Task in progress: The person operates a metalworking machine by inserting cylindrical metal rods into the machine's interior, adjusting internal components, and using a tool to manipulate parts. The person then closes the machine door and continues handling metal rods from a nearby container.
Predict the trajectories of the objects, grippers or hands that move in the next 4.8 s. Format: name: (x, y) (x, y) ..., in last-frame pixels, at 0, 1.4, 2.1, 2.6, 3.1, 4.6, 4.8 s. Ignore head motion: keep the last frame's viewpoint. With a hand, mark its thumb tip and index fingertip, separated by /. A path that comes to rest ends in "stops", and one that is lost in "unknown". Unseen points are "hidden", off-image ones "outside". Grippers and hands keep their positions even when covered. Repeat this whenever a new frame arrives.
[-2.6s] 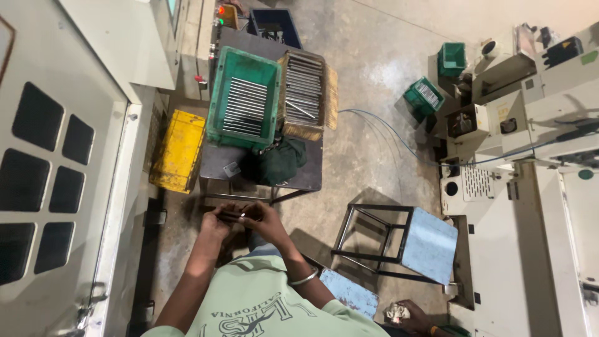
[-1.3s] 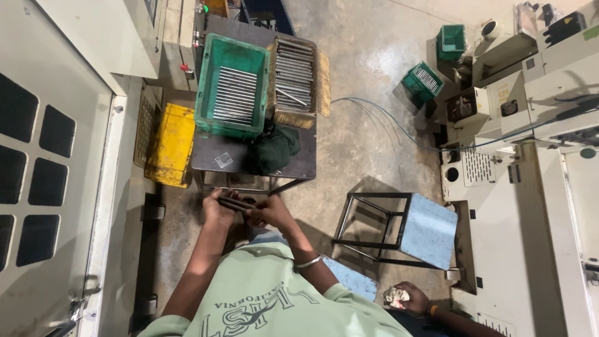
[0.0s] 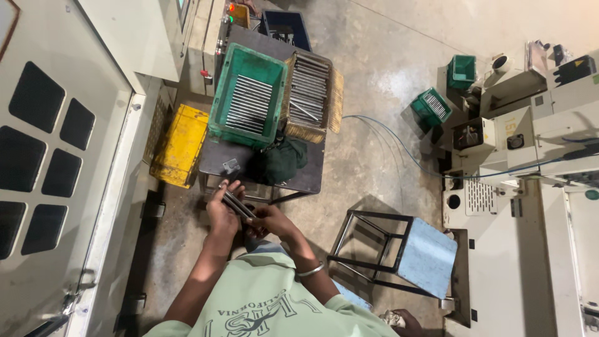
cylindrical metal rod: (241, 205) (282, 187) (297, 216) (299, 226) (294, 233) (224, 206) (210, 209)
cylindrical metal rod: (237, 209) (275, 187) (292, 220) (295, 230) (289, 236) (224, 213) (213, 215)
left hand: (222, 185)/(226, 179) (292, 187)/(286, 186) (315, 222)/(297, 216) (317, 227)/(311, 221) (295, 235)/(302, 229) (246, 199)/(230, 200) (227, 197)/(212, 201)
right hand: (248, 219)/(249, 222) (282, 173)/(269, 178) (291, 203)/(269, 194) (264, 198)/(269, 212) (272, 217)/(270, 223) (187, 203)/(200, 213) (173, 206)/(185, 215)

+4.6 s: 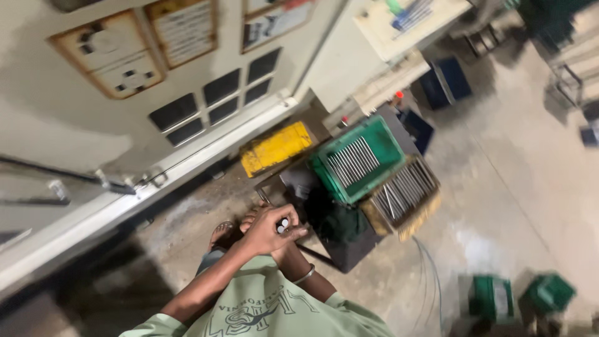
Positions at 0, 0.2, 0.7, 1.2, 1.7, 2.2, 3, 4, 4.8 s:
cylindrical metal rod: (285, 223) (273, 216) (182, 219) (46, 293) (4, 309) (22, 289) (72, 271) (92, 280) (119, 259)
cylindrical metal rod: (280, 228) (271, 222) (184, 225) (50, 300) (8, 317) (29, 296) (73, 283) (94, 290) (117, 270)
left hand: (304, 234)/(291, 223) (292, 219)/(280, 212) (191, 209)/(190, 207) outside outside outside (1, 323)/(51, 318) (107, 278)/(112, 282) (133, 252)/(140, 251)
right hand: (257, 195)/(258, 210) (247, 189)/(248, 202) (192, 207)/(184, 223) (102, 269)/(101, 279) (49, 300)/(46, 288) (69, 267)/(52, 262) (141, 246)/(126, 240) (71, 219)/(36, 265) (93, 220)/(68, 253)

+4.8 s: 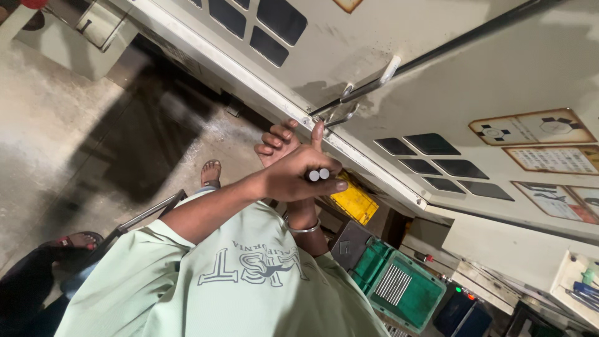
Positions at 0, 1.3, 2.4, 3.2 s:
cylindrical metal rod: (322, 174) (301, 154) (285, 158) (311, 160)
cylindrical metal rod: (312, 176) (293, 154) (280, 158) (263, 152)
left hand: (342, 188)/(329, 184) (312, 123)/(325, 141) (290, 147)/(297, 150) (264, 125)/(273, 126)
right hand: (322, 129)/(294, 124) (278, 143)/(270, 137) (283, 166)/(272, 167) (305, 165)/(346, 135)

